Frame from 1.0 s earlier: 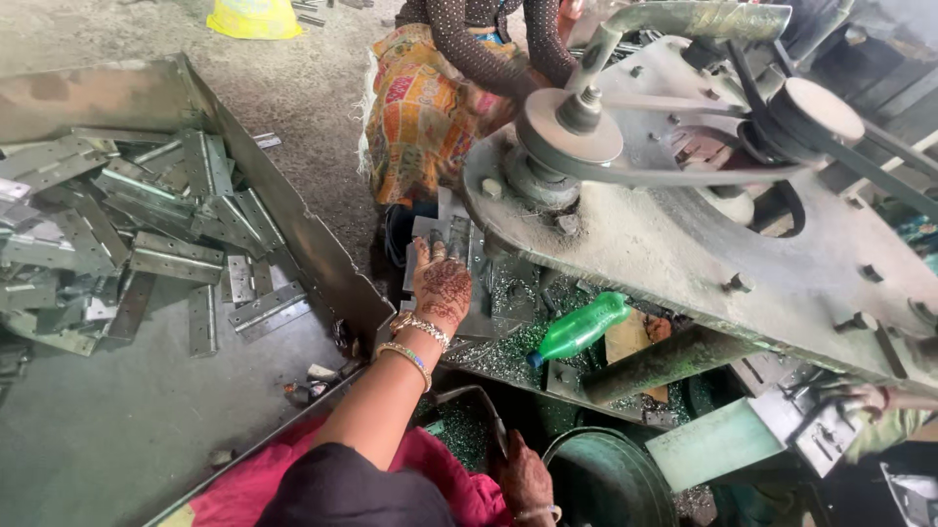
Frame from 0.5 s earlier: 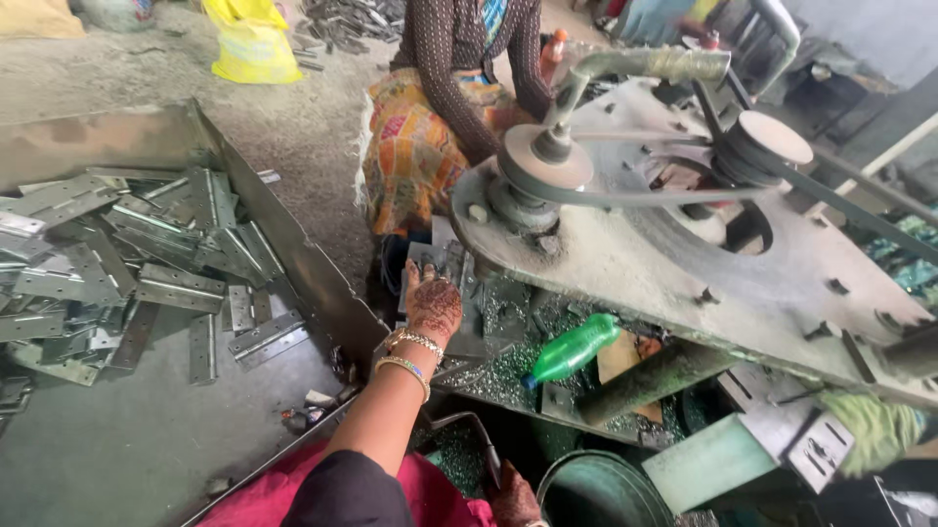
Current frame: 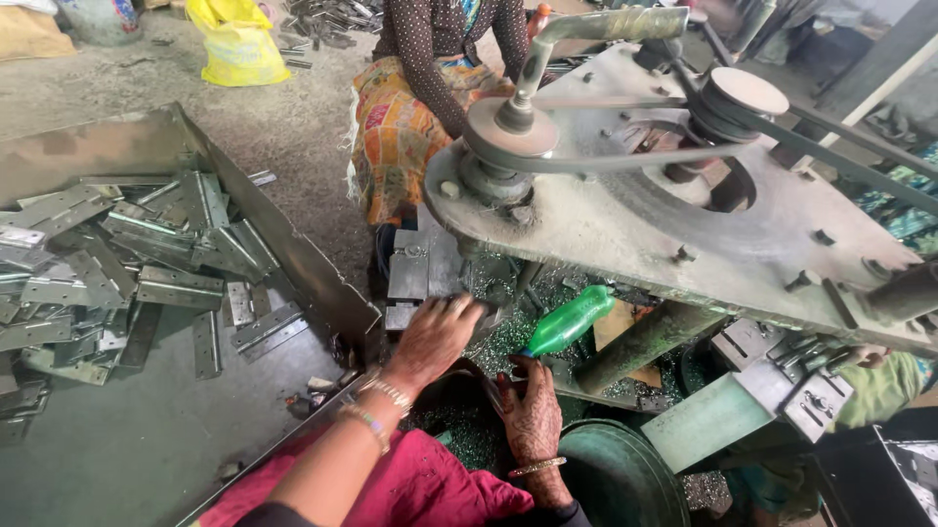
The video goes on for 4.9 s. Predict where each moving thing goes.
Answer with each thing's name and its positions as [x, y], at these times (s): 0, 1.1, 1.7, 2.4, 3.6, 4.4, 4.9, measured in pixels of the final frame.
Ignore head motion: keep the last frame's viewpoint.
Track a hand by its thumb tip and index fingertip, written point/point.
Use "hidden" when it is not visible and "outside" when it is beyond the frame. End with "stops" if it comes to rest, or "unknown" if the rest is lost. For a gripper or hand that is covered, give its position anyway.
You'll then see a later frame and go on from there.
steel hinge: [481, 312] [424, 280] [422, 255] [408, 235] stops
steel hinge: [271, 331] [271, 331] [271, 331] [271, 331] [361, 330] [439, 297] [429, 267]
bent metal lever handle: [485, 381] [487, 395] [480, 406] [488, 393] [464, 369] [482, 411] [476, 394]
left hand: [466, 326]/[474, 314] [446, 319]/[441, 310] [446, 296]/[442, 282] [347, 316]/[341, 305] [337, 341]/[338, 304] [449, 333]/[443, 305] [451, 320]/[442, 293]
right hand: [500, 378]/[516, 358] [498, 445]/[510, 426] [495, 448]/[509, 442] [520, 423]/[530, 397] [487, 382]/[499, 364] [486, 450]/[505, 431] [495, 458]/[506, 435]

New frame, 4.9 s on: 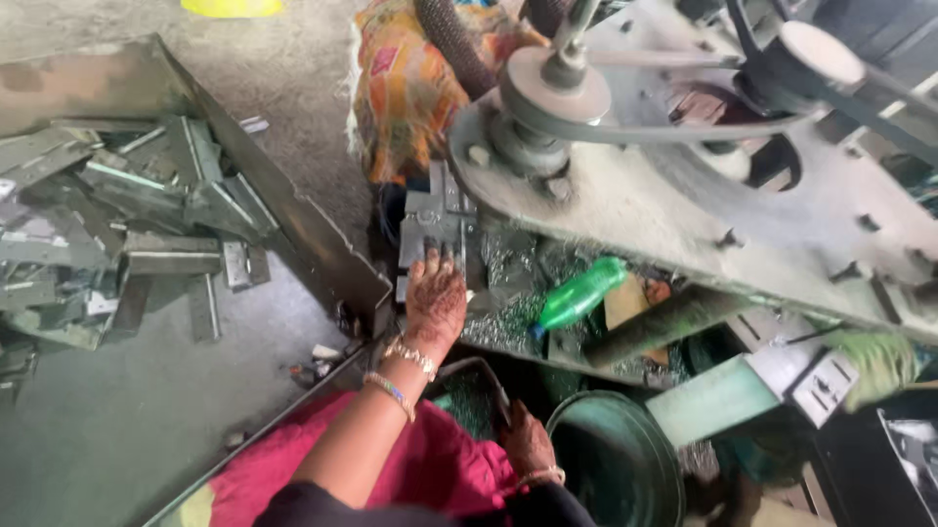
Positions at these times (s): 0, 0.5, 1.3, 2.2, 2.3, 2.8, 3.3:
steel hinge: [451, 243] [457, 248] [455, 239] [467, 284] [453, 274] stops
left hand: [471, 299]/[462, 270] [462, 296]/[455, 282] [463, 287]/[456, 277] [486, 326]/[465, 299] [476, 319]/[453, 296] [467, 310]/[456, 293] [459, 310]/[456, 291]
right hand: [507, 437]/[519, 415] [508, 428]/[523, 410] [507, 420]/[523, 395] [503, 378]/[518, 355] [498, 377]/[513, 357] [499, 424]/[516, 408] [503, 428]/[516, 407]

